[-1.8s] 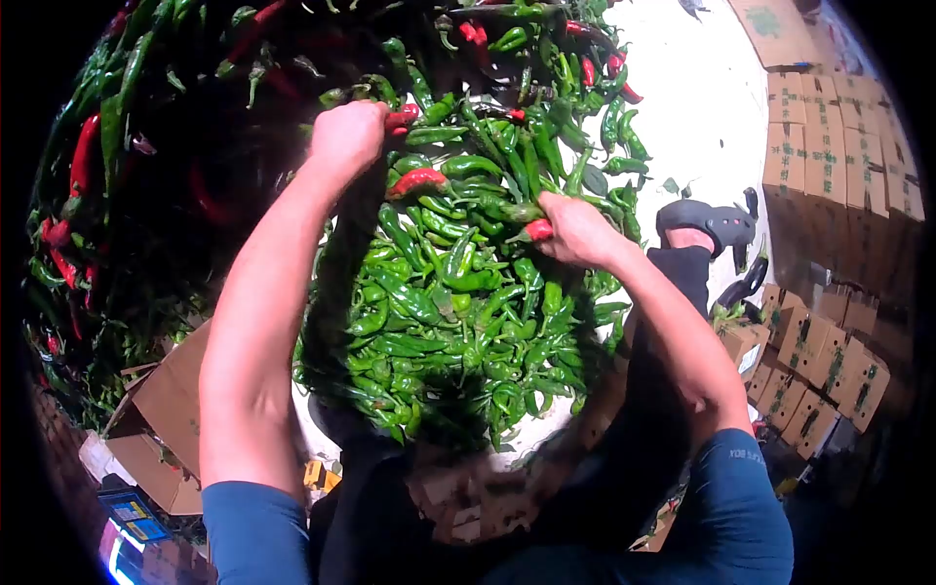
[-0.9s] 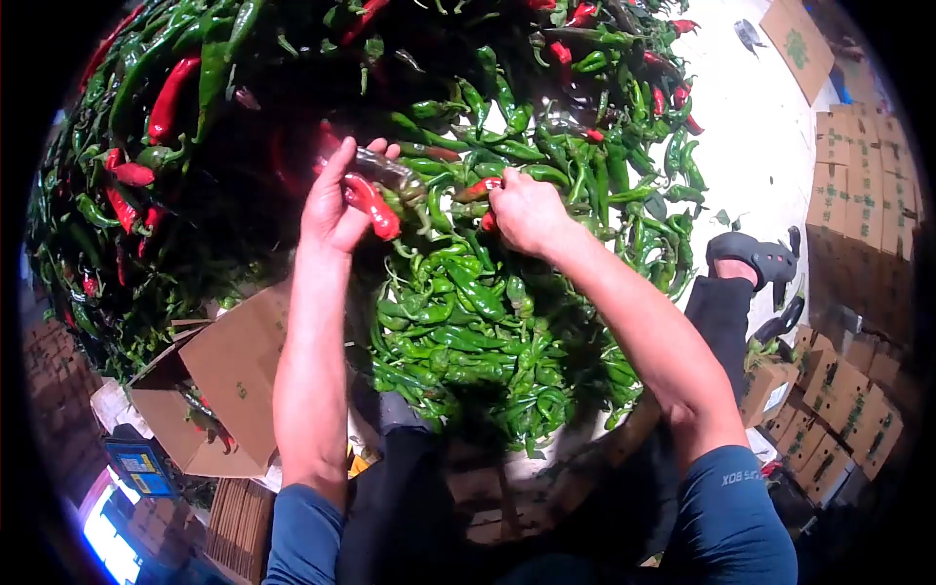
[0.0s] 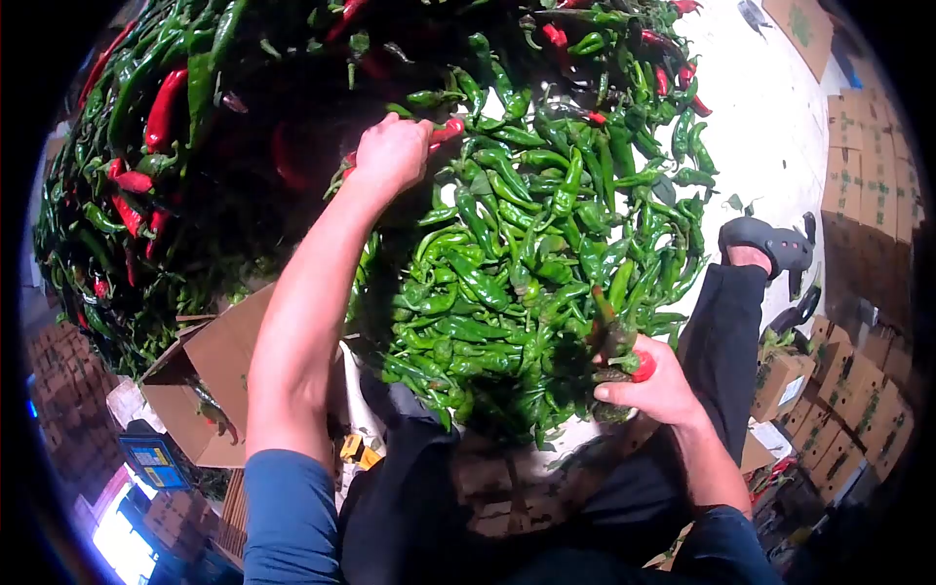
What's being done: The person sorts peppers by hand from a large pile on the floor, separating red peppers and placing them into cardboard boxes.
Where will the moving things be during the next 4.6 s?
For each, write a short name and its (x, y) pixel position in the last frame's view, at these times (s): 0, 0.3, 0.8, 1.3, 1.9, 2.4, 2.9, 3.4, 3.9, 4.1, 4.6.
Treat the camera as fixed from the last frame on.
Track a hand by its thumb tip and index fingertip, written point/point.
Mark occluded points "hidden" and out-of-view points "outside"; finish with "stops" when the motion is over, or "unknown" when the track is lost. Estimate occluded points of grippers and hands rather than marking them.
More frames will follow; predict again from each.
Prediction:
bunch of red and dark peppers: (436, 135) (432, 135) (332, 366) (160, 455) (155, 467) (155, 467) hidden hidden hidden hidden hidden
bunch of red and greenish peppers: (620, 355) (627, 350) (581, 394) (134, 455) (161, 442) (207, 427) (730, 461) (798, 518) hidden hidden hidden
red pepper with brownish tip: (604, 310) (605, 307) (535, 358) hidden hidden hidden hidden hidden hidden hidden hidden
left hand: (415, 145)/(419, 138) (402, 161)/(406, 147) (335, 336)/(353, 306) (139, 442)/(134, 425) (166, 469)/(161, 438) (181, 444)/(175, 423) (375, 452)/(376, 420) (510, 376)/(507, 345) (547, 305)/(545, 285) (546, 259)/(546, 242) (468, 231)/(474, 225)
right hand: (597, 396)/(594, 349) (605, 395)/(598, 346) (608, 407)/(565, 380) (153, 496)/(157, 465) (162, 452)/(163, 448) (176, 411)/(186, 409) (740, 454)/(737, 420) (797, 518)/(799, 520) (787, 352)/(789, 328) (619, 166)/(603, 137) (587, 171)/(597, 163)

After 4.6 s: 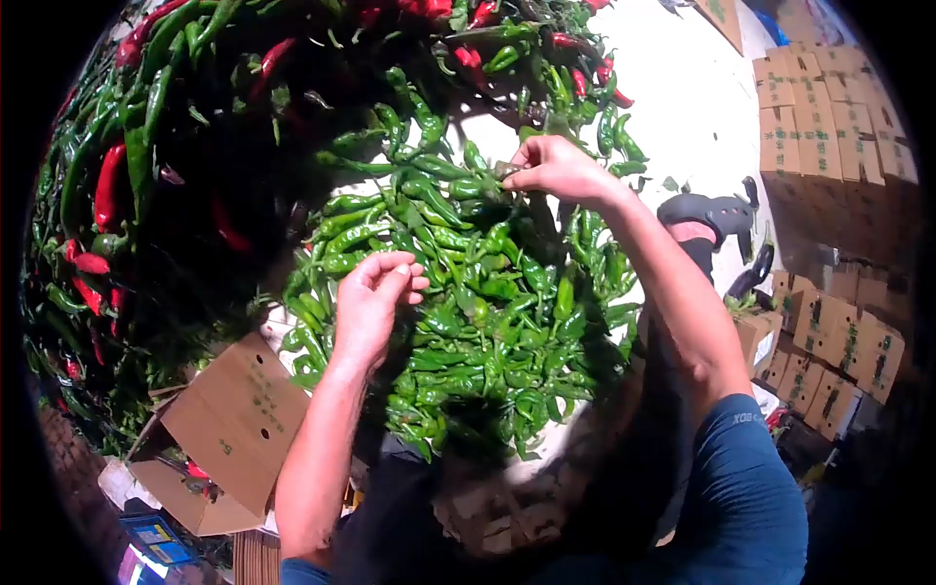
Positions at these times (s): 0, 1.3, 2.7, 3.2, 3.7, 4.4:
left hand: (406, 266)/(411, 258) (461, 293)/(466, 288) (366, 367)/(331, 323) (171, 490)/(142, 475) (295, 313)/(288, 291) (351, 280)/(348, 250)
right hand: (513, 186)/(523, 176) (532, 156)/(529, 135) (794, 459)/(802, 451) (757, 384)/(770, 359) (335, 267)/(331, 209) (340, 258)/(344, 248)

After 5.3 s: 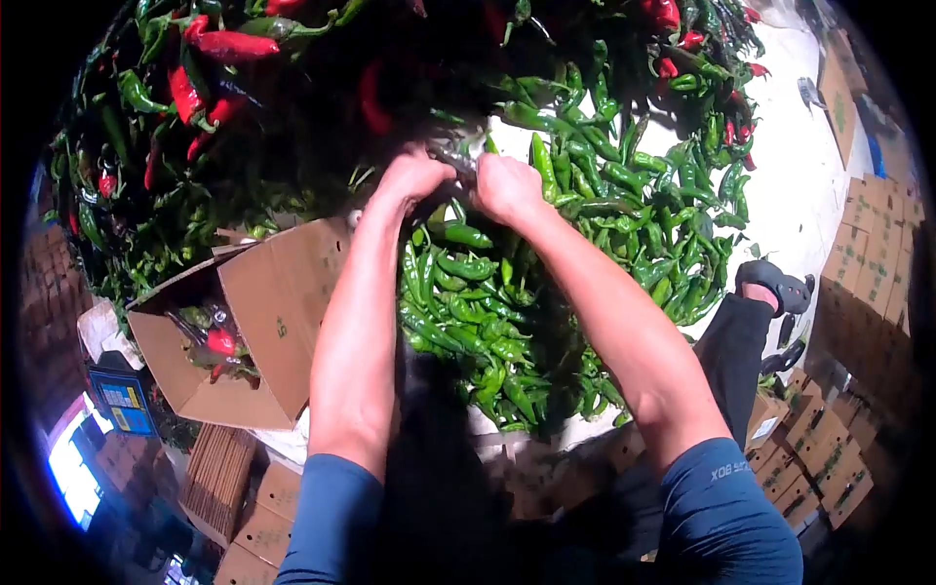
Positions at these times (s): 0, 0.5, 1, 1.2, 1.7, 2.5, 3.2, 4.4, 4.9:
bunch of long dark peppers: (459, 164) (615, 208) (570, 249) (310, 249) (241, 322) stops
bunch of dark green peppers: hidden hidden (407, 259) (277, 337) (194, 370) stops
left hand: (449, 174)/(445, 157) (432, 231)/(422, 205) (386, 302)/(379, 231) (248, 414)/(220, 312) (332, 483)/(345, 439) (377, 337)/(376, 321) (377, 329)/(374, 322) (382, 409)/(374, 379) (371, 422)/(367, 405)
right hand: (481, 192)/(491, 187) (597, 244)/(591, 215) (540, 321)/(552, 238) (322, 403)/(285, 262) (475, 215)/(480, 207) (560, 272)/(560, 262) (442, 278)/(437, 268) (491, 233)/(497, 229) (452, 258)/(451, 252)

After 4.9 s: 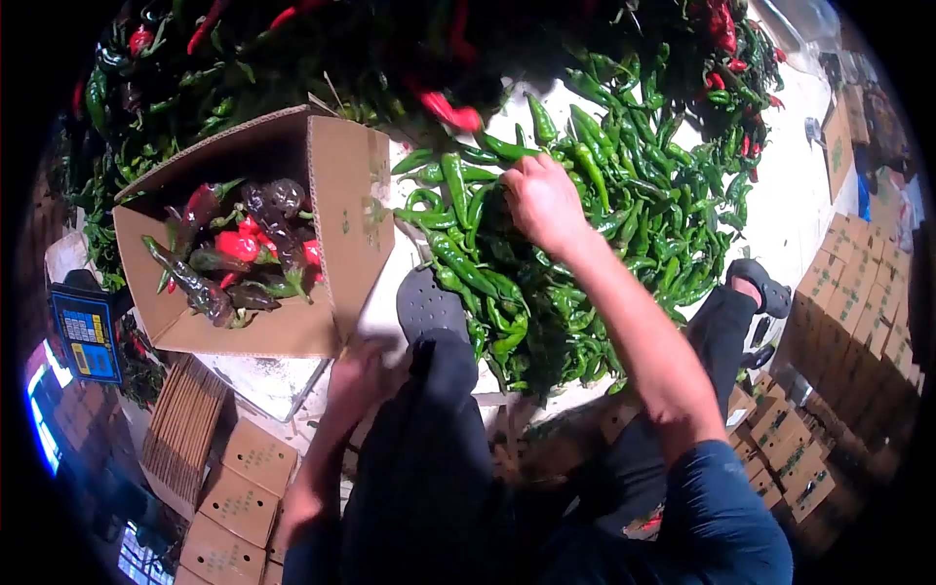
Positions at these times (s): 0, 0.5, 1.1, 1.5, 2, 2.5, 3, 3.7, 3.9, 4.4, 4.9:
bright red pepper: (450, 111) (450, 111) (461, 161) (460, 173) (617, 245) (650, 342) (647, 340) (651, 338) (649, 341) (644, 342) (656, 336)
bunch of red peppers: hidden hidden hidden hidden hidden hidden hidden (511, 87) (547, 148) (564, 143) (565, 170)
left hand: (383, 368)/(379, 349) (404, 356)/(401, 336) (449, 182)/(445, 159) (462, 194)/(457, 170) (587, 311)/(608, 273) (500, 58)/(468, 63) (508, 25)/(506, 10) (527, 91)/(519, 88) (526, 142)/(545, 126) (543, 131)/(555, 123) (587, 189)/(581, 179)
right hand: (517, 194)/(516, 188) (504, 196)/(506, 191) (538, 190)/(539, 180) (592, 392)/(589, 387) (597, 248)/(584, 237) (630, 347)/(627, 347) (623, 347)/(620, 351) (620, 349)/(617, 349) (618, 353)/(614, 351) (612, 351)/(609, 351) (621, 342)/(628, 344)

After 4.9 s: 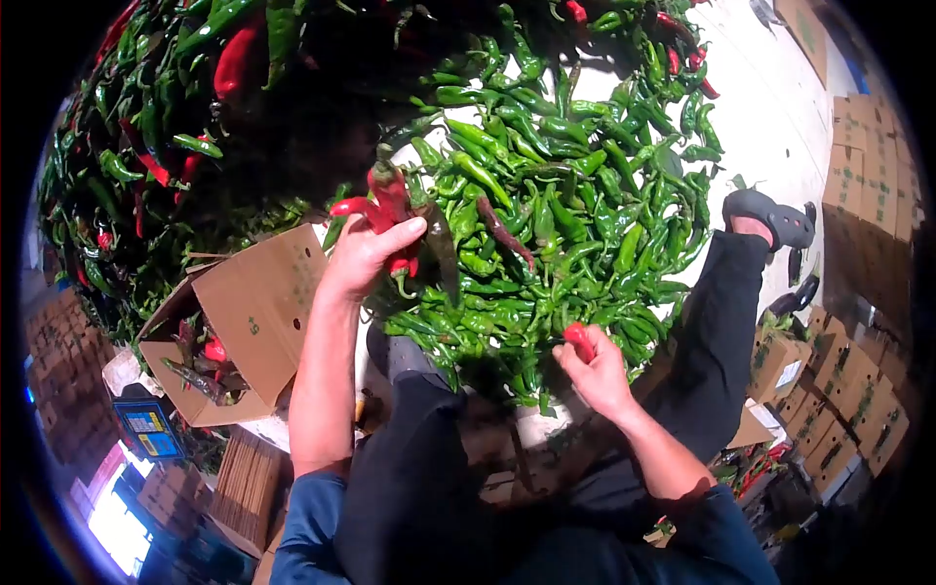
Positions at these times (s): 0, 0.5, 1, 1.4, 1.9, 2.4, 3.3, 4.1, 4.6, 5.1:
bright red pepper: (579, 341) (501, 205) (572, 231) (581, 123) (615, 229) (479, 335) (408, 347) (545, 475) (664, 492) (781, 491)
bunch of red peppers: (390, 216) (395, 224) (465, 255) (436, 272) (439, 280) (403, 327) (388, 311) (224, 384) (227, 375) (227, 375)
long dark maroon pepper: (503, 234) (520, 227) (537, 220) (434, 263) (430, 287) (377, 368) (354, 359) hidden hidden hidden
left hand: (417, 224)/(418, 213) (424, 232)/(420, 224) (490, 264)/(491, 242) (455, 277)/(454, 237) (426, 266)/(452, 236) (380, 370)/(408, 282) (368, 391)/(391, 290) (256, 460)/(199, 399) (212, 410)/(188, 375) (294, 385)/(294, 360)
right hand: (559, 350)/(569, 350) (494, 235)/(515, 201) (545, 246)/(549, 232) (562, 151)/(571, 122) (571, 238)/(592, 214) (443, 351)/(458, 333) (375, 378)/(380, 342) (515, 512)/(492, 446) (643, 524)/(645, 445) (779, 485)/(780, 479)

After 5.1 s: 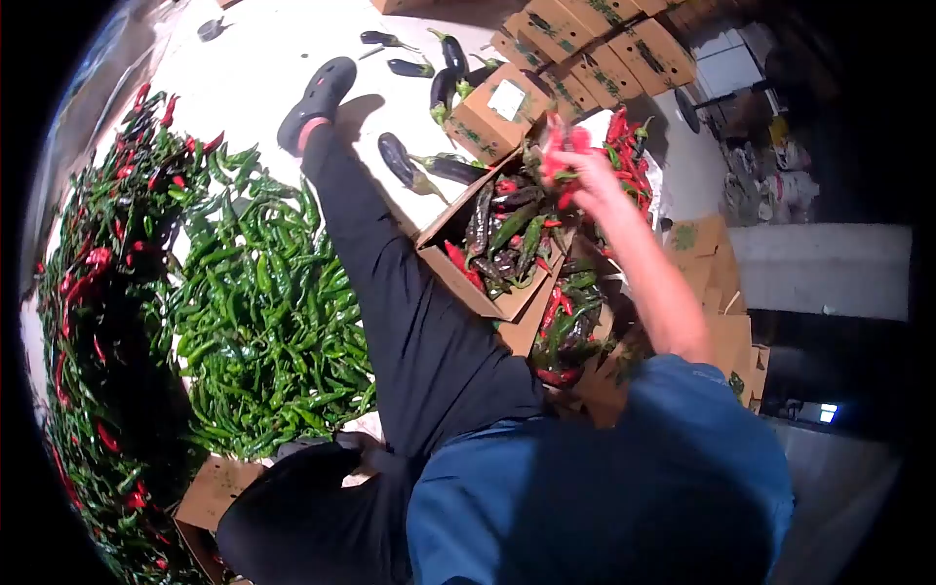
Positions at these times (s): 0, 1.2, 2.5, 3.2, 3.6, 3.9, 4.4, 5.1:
slender red pepper: hidden hidden (181, 439) (181, 439) (180, 434) (203, 402) (157, 426) (149, 381)
bunch of bright red peppers: hidden hidden hidden (158, 351) (171, 357) (179, 364) (170, 349) (153, 349)
left hand: (231, 513)/(229, 506) (161, 405)/(168, 400) (221, 394)/(214, 381) (228, 427)/(229, 427) (192, 433)/(178, 435) (219, 415)/(207, 417) (169, 419)/(169, 418) (162, 381)/(163, 379)
right hand: (553, 154)/(552, 150) (167, 339)/(175, 310) (223, 378)/(220, 360) (220, 343)/(219, 338) (169, 371)/(172, 351) (189, 365)/(183, 356) (154, 348)/(152, 344) (146, 357)/(143, 350)

